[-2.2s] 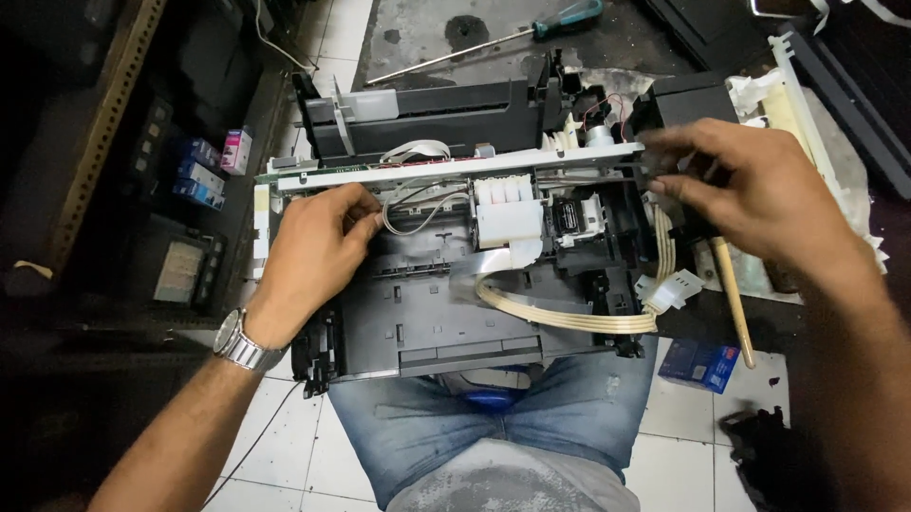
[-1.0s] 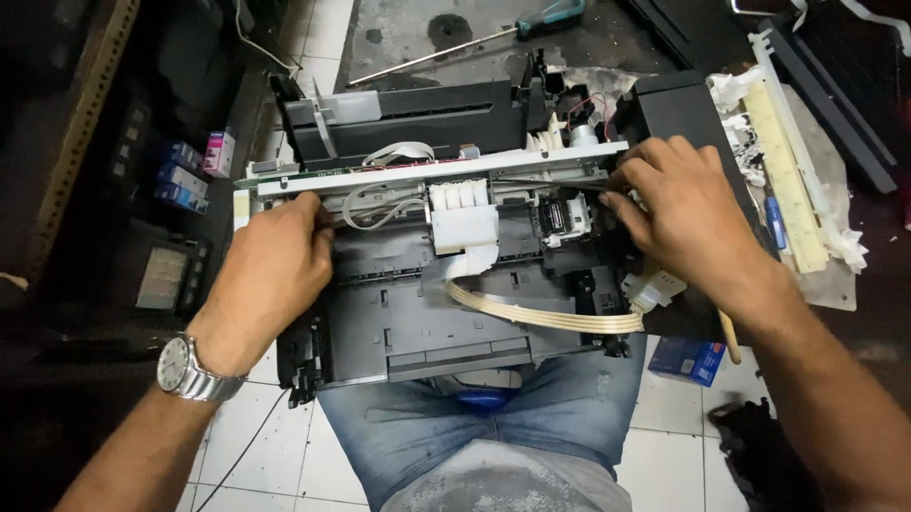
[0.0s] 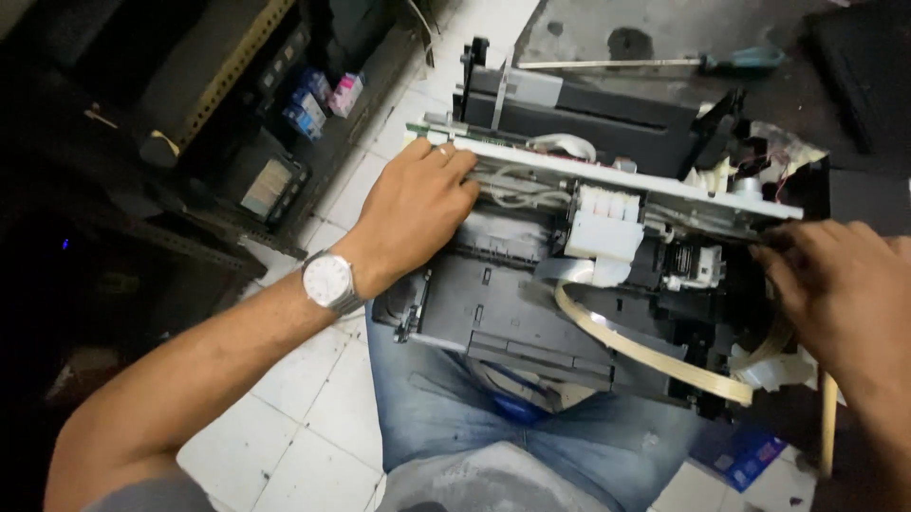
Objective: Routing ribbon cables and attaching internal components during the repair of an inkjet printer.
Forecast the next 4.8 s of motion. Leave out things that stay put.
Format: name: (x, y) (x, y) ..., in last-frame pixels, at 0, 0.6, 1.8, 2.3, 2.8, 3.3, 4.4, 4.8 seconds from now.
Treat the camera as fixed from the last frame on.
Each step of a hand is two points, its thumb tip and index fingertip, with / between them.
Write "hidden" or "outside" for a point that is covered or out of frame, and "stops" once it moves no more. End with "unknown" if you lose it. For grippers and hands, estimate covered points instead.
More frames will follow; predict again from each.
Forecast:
open inkjet printer chassis: (576, 245) (570, 238) (559, 241) (553, 234) (553, 228) (553, 229) (556, 226) (571, 232)
left hand: (459, 186)/(455, 203) (417, 184)/(419, 190) (433, 172)/(418, 177) (425, 163)/(416, 170) (420, 179)/(420, 153) (423, 210)/(416, 181) (428, 206)/(421, 157) (437, 196)/(434, 153)
right hand: (758, 252)/(773, 243) (731, 250)/(748, 244) (550, 209)/(568, 183) (453, 172)/(455, 158) (462, 165)/(468, 158) (447, 155)/(459, 158) (463, 163)/(473, 161) (726, 145)/(748, 134)

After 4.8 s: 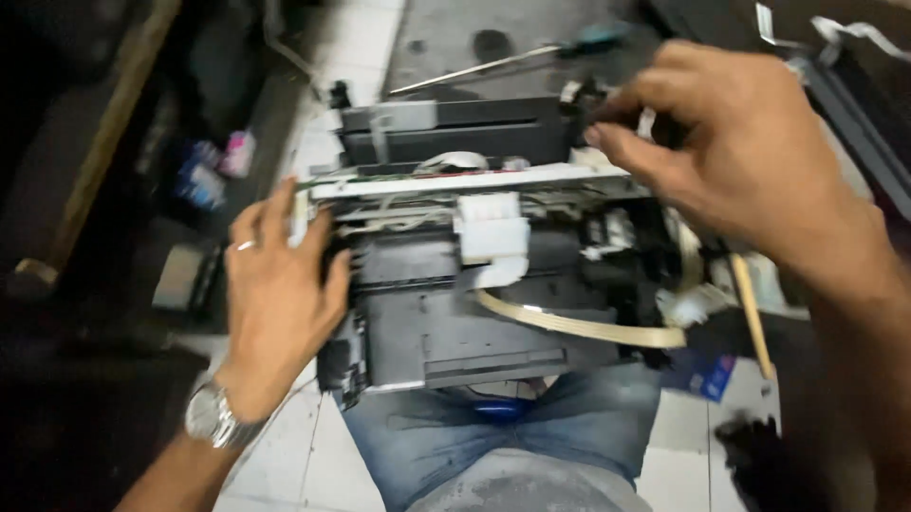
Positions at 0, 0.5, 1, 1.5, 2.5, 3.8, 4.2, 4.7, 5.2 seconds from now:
right hand: (582, 142)/(598, 126) (604, 240)/(609, 221) (603, 202)/(610, 191) (629, 192)/(646, 210) (632, 189)/(654, 212) (626, 189)/(675, 184) (626, 192)/(672, 148) (635, 184)/(671, 161) (646, 178)/(682, 157)

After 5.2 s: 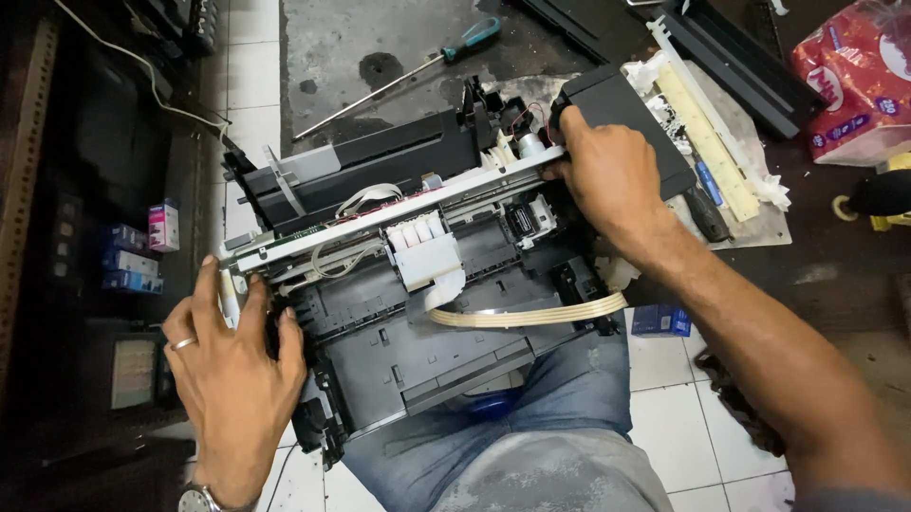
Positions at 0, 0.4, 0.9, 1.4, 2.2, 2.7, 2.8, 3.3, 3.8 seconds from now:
open inkjet printer chassis: (419, 267) (420, 266) (421, 269) (427, 266) (432, 269) (446, 272) (446, 272) (427, 279) (429, 284)
left hand: (286, 316)/(259, 282) (287, 316)/(264, 283) (311, 304)/(290, 282) (531, 210)/(520, 216) (554, 174)/(533, 184) (488, 213)/(474, 222) (462, 237)/(435, 249) (392, 286)/(369, 286) (419, 286)/(394, 302)
right hand: (551, 164)/(575, 139) (549, 169)/(569, 136) (550, 165)/(571, 138) (548, 162)/(564, 137) (561, 166)/(574, 150) (596, 161)/(586, 117) (605, 154)/(601, 109) (538, 186)/(550, 175) (538, 183)/(567, 188)

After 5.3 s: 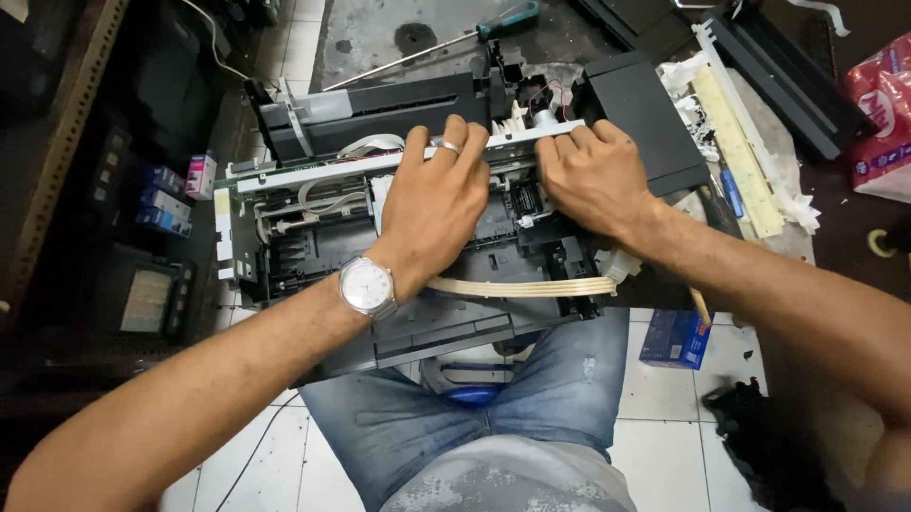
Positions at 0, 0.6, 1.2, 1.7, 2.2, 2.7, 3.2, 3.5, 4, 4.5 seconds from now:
open inkjet printer chassis: (416, 228) (409, 225) (409, 226) (417, 231) (359, 214) (340, 213) (334, 241) (340, 243) (348, 236) (377, 242)
left hand: (470, 179)/(471, 167) (503, 175)/(502, 150) (358, 393)/(356, 358) (171, 322)/(168, 304) (165, 207)/(208, 184) (148, 170)/(219, 162) (132, 244)/(180, 200) (123, 271)/(170, 217) (58, 285)/(168, 216) (74, 308)/(195, 245)
right hand: (551, 156)/(563, 164) (551, 186)/(575, 158) (558, 183)/(571, 160) (564, 193)/(577, 172) (659, 336)/(679, 286) (527, 293)/(584, 258) (610, 285)/(619, 242) (631, 275)/(620, 233) (629, 254)/(630, 211) (645, 248)/(638, 214)

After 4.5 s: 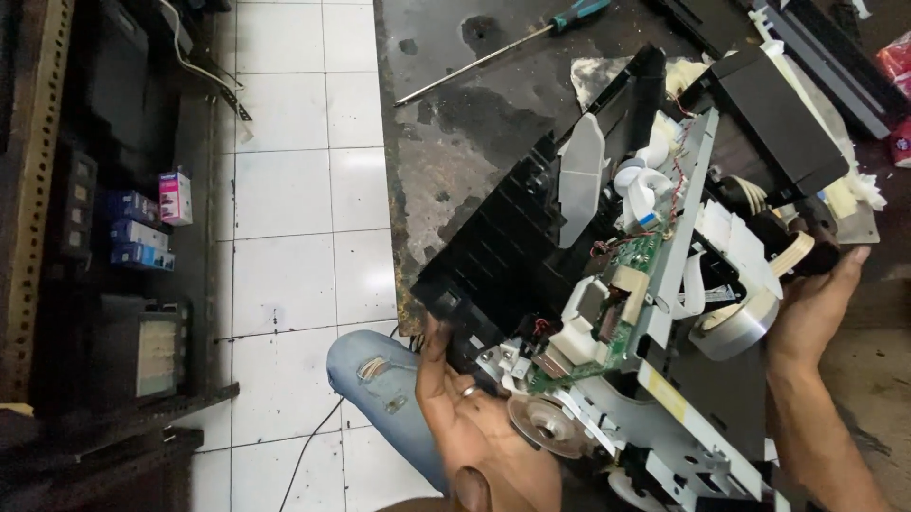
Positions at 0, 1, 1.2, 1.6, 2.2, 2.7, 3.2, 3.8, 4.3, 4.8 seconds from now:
open inkjet printer chassis: (648, 292) (669, 296) (677, 297) (646, 293) (611, 286) (606, 254) (751, 236) (636, 234) (617, 235) (605, 234)
left hand: (468, 461)/(432, 323) (549, 467)/(467, 317) (549, 473)/(476, 319) (497, 464)/(445, 296) (335, 306)/(360, 247) (343, 204)/(354, 209) (754, 206)/(784, 202) (727, 169)/(732, 174) (735, 162)/(733, 157) (726, 170)/(723, 169)
right hand: (861, 256)/(811, 218) (858, 238)/(831, 222) (858, 235)/(830, 213) (860, 246)/(812, 216) (818, 336)/(836, 275) (811, 358)/(836, 280) (831, 223)/(854, 198) (762, 196)/(781, 180) (762, 181)/(768, 161) (752, 173)/(755, 164)

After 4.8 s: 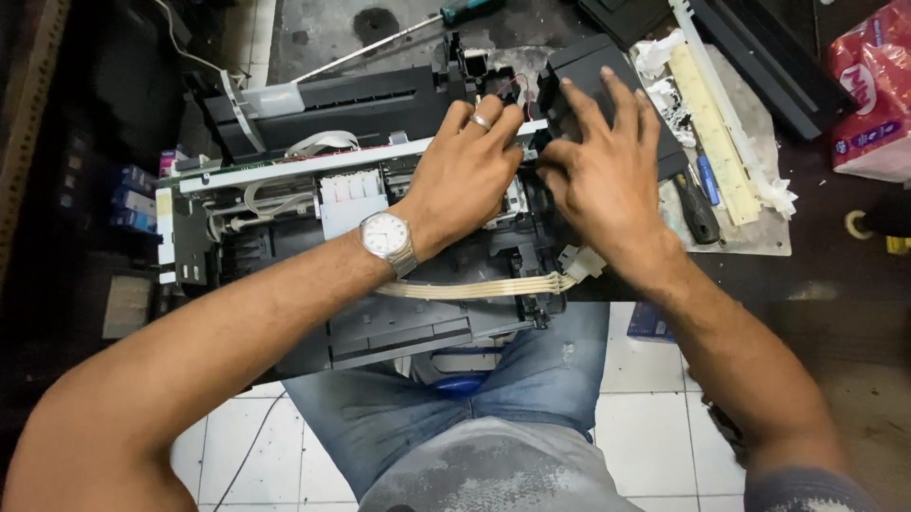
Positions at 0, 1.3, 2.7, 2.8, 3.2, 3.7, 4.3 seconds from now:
left hand: (502, 167)/(501, 166) (519, 147)/(514, 146) (519, 146)/(517, 147) (519, 147)/(516, 149) (517, 150)/(515, 151) (513, 160)/(513, 159) (523, 158)/(520, 152)
right hand: (536, 171)/(545, 163) (550, 141)/(561, 131) (549, 137)/(559, 128) (550, 139)/(558, 125) (553, 136)/(559, 128) (551, 147)/(560, 131) (557, 139)/(560, 133)

